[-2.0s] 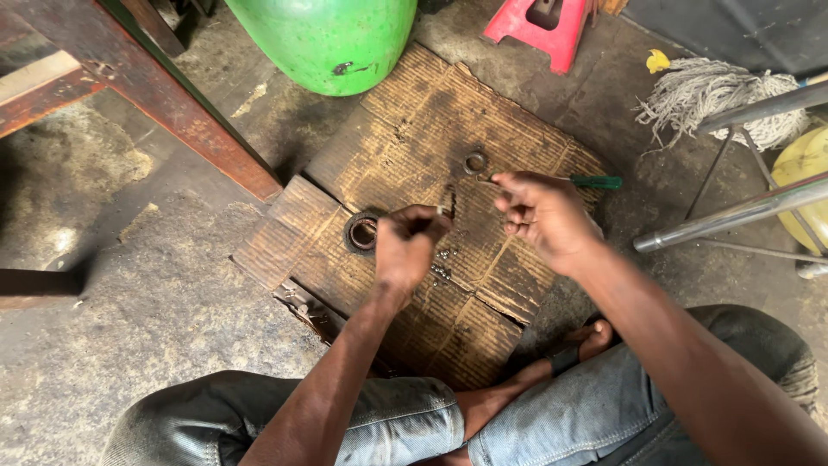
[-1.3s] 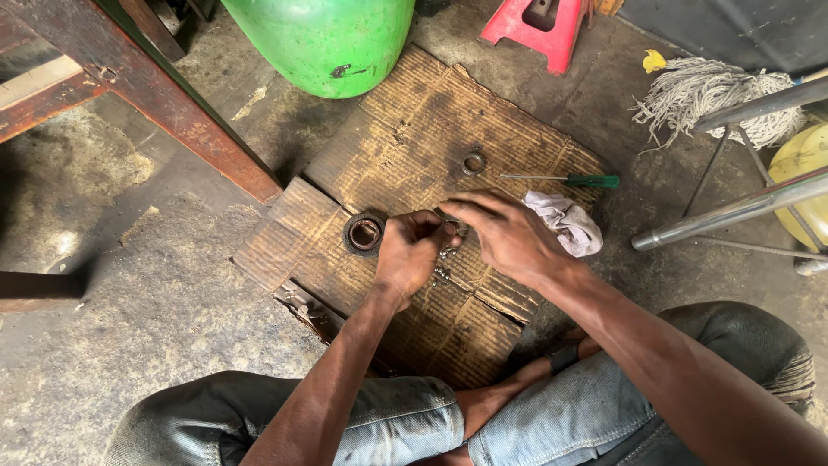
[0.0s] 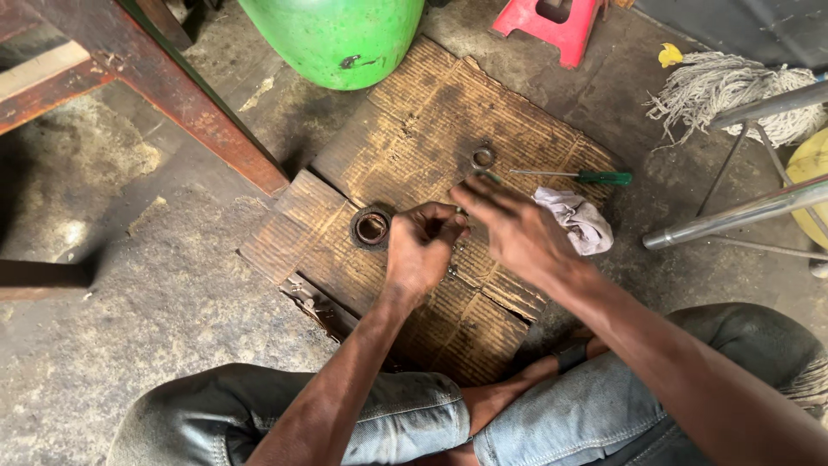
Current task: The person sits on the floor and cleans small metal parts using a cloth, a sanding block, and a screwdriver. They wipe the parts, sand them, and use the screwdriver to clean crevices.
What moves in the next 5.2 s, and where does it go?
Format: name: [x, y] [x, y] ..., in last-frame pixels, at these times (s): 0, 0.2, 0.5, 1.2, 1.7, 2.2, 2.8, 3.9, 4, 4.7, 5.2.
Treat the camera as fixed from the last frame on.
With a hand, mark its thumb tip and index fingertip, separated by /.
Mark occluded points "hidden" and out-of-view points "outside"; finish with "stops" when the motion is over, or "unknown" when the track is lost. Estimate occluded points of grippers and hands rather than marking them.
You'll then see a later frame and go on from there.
metal ball-bearing cage ring: [461, 219] [460, 223] [463, 208] [468, 210] [463, 212] [456, 216] [459, 211] [449, 201] [451, 202] [462, 212] [458, 216]
small gray-green sandpaper piece: hidden hidden hidden [490, 166] [486, 169] [470, 183] [474, 177] [478, 169] [476, 176] [463, 183] [453, 191]
left hand: [457, 223]/[463, 221] [454, 225]/[461, 225] [449, 220]/[457, 218] [464, 220]/[468, 214] [457, 220]/[459, 217] [455, 221]/[456, 217] [452, 220]/[456, 214] [448, 237]/[451, 204] [455, 228]/[459, 203] [448, 226]/[457, 219] [452, 225]/[458, 216]
right hand: [502, 216]/[456, 188] [497, 219]/[454, 191] [502, 216]/[460, 183] [502, 208]/[471, 191] [493, 213]/[461, 192] [495, 213]/[468, 189] [493, 215]/[465, 193] [497, 193]/[486, 171] [488, 196]/[477, 170] [487, 210]/[458, 191] [487, 215]/[457, 195]

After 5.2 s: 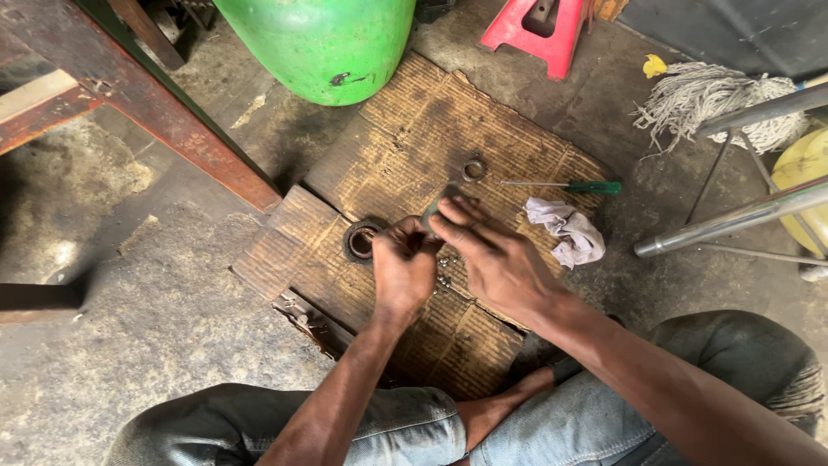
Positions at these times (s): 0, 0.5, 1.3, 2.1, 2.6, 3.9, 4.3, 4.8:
small gray-green sandpaper piece: [444, 205] hidden hidden [470, 188] [471, 187] [448, 206] [455, 194] [452, 198]
right hand: [478, 227]/[448, 208] [474, 223]/[445, 205] [473, 222]/[457, 198] [478, 234]/[454, 201] [478, 224]/[461, 201] [468, 220]/[452, 200] [463, 221]/[452, 217] [456, 224]/[441, 203]

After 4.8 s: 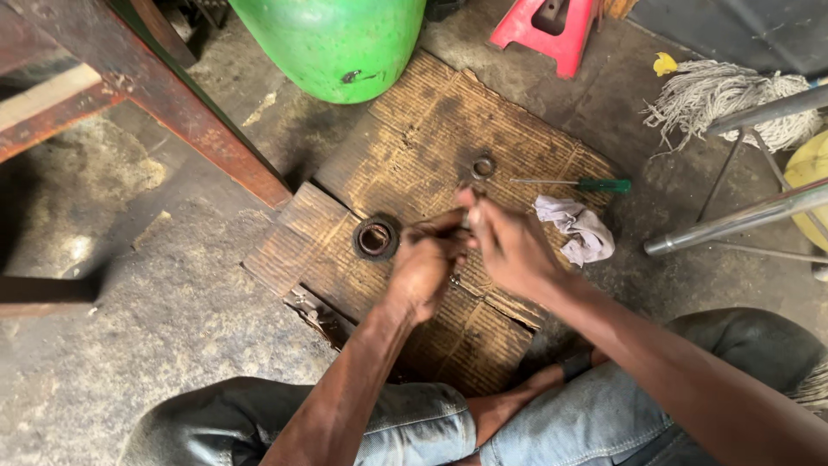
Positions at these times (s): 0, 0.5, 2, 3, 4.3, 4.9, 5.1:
metal ball-bearing cage ring: [466, 224] [457, 212] hidden hidden [474, 234] [468, 262] [470, 256]
small gray-green sandpaper piece: [467, 197] hidden hidden hidden [547, 257] stops
pale lilac cloth: [577, 229] [577, 229] [487, 232] [483, 257] [524, 219] [500, 260] [505, 259]
left hand: [462, 240]/[471, 219] [448, 237]/[459, 212] [474, 274]/[492, 246] [461, 256]/[476, 240] [456, 247]/[463, 242] [452, 227]/[449, 233] [464, 234]/[452, 226]
right hand: [471, 222]/[455, 201] [500, 255]/[490, 243] [500, 215]/[492, 199] [472, 236]/[465, 223] [517, 185]/[517, 172] [468, 222]/[459, 213] [468, 217]/[466, 208]

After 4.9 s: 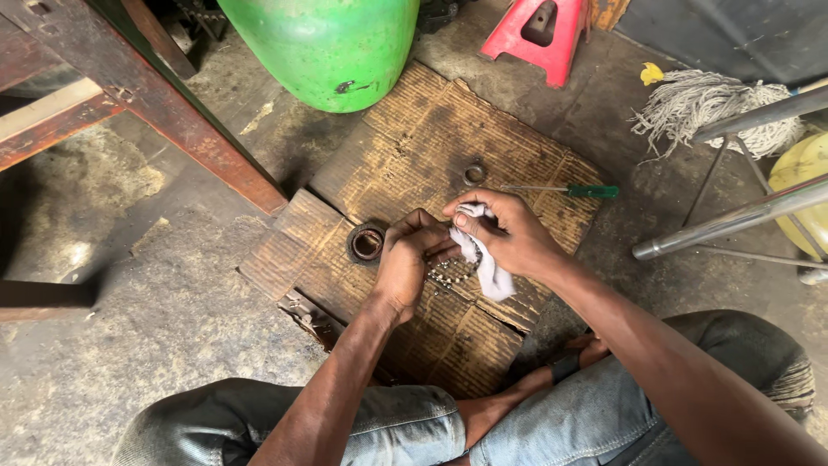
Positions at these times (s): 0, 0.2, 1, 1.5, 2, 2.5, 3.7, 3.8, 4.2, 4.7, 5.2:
metal ball-bearing cage ring: [455, 260] [457, 254] [410, 237] [423, 220] [430, 225] [433, 230] [438, 234] [442, 234] [442, 233] [439, 229] [439, 227]
pale lilac cloth: [485, 256] [489, 256] [535, 293] [517, 303] stops
green-handled screwdriver: [561, 190] [561, 190] [561, 190] [563, 189] [548, 211] [510, 156] [499, 167] [513, 157] [516, 157] [492, 168] [491, 168]
left hand: [438, 226]/[436, 232] [450, 233]/[439, 225] [399, 219]/[408, 227] [438, 234]/[430, 228] [446, 258]/[446, 201] [442, 266]/[443, 210] [444, 249]/[460, 216] [446, 250]/[462, 214] [448, 247]/[463, 207] [446, 240]/[454, 196] [444, 238]/[453, 199]
right hand: [454, 221]/[445, 213] [454, 216]/[453, 208] [486, 270]/[475, 264] [529, 184]/[515, 166] [557, 135]/[541, 112] [481, 191]/[472, 189] [456, 212]/[461, 199] [466, 202]/[471, 192] [472, 198]/[480, 187] [451, 222]/[463, 207] [452, 218]/[465, 203]

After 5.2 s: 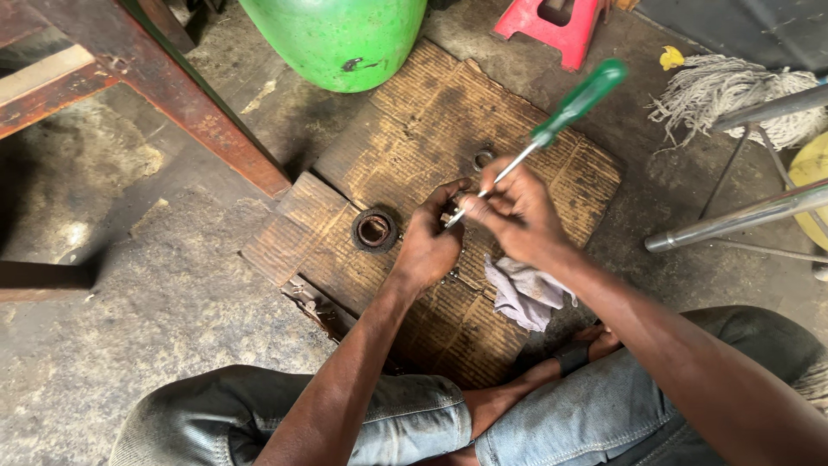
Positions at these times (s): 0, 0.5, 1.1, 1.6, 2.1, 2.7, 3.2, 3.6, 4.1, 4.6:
green-handled screwdriver: [534, 145] [551, 140] [526, 153] [561, 131] [551, 134] [552, 133] [560, 133] [561, 136] [540, 148] [561, 141]
left hand: [456, 224]/[467, 185] [452, 234]/[467, 193] [474, 226]/[471, 180] [460, 244]/[476, 183] [460, 245]/[474, 182] [458, 251]/[467, 187] [467, 250]/[477, 185] [469, 246]/[469, 170] [475, 247]/[477, 186] [478, 246]/[483, 187]
right hand: [466, 204]/[481, 190] [473, 196]/[489, 183] [464, 205]/[479, 199] [488, 180]/[504, 167] [482, 188]/[493, 181] [483, 191]/[495, 181] [489, 182]/[502, 172] [493, 180]/[505, 173] [485, 198]/[493, 188] [497, 186]/[509, 179]

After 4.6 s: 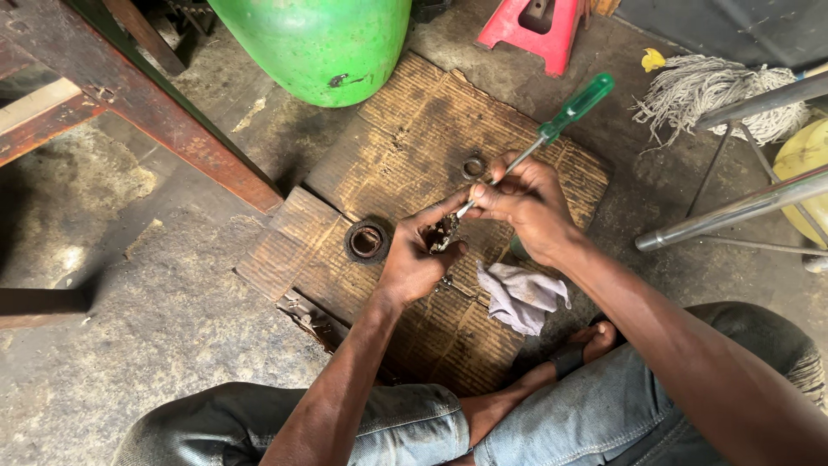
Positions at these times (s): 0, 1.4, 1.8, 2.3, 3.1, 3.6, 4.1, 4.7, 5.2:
metal ball-bearing cage ring: [442, 233] [432, 229] [434, 230] [435, 229] [435, 235] [421, 231] [427, 232] [438, 224] [423, 232]
green-handled screwdriver: [538, 142] [534, 148] [536, 152] [521, 158] [506, 165] [485, 175] [512, 149] [513, 145] [484, 172]
left hand: [463, 249]/[465, 191] [460, 240]/[458, 197] [462, 238]/[462, 197] [466, 246]/[444, 185] [459, 261]/[442, 184] [458, 264]/[436, 181] [451, 255]/[435, 183] [460, 255]/[444, 192] [421, 200]/[407, 194]
right hand: [479, 190]/[490, 181] [462, 203]/[475, 199] [463, 204]/[476, 197] [463, 221]/[477, 210] [463, 225]/[471, 214] [479, 243]/[479, 236] [479, 203]/[481, 198] [463, 196]/[475, 188] [466, 246]/[474, 234]

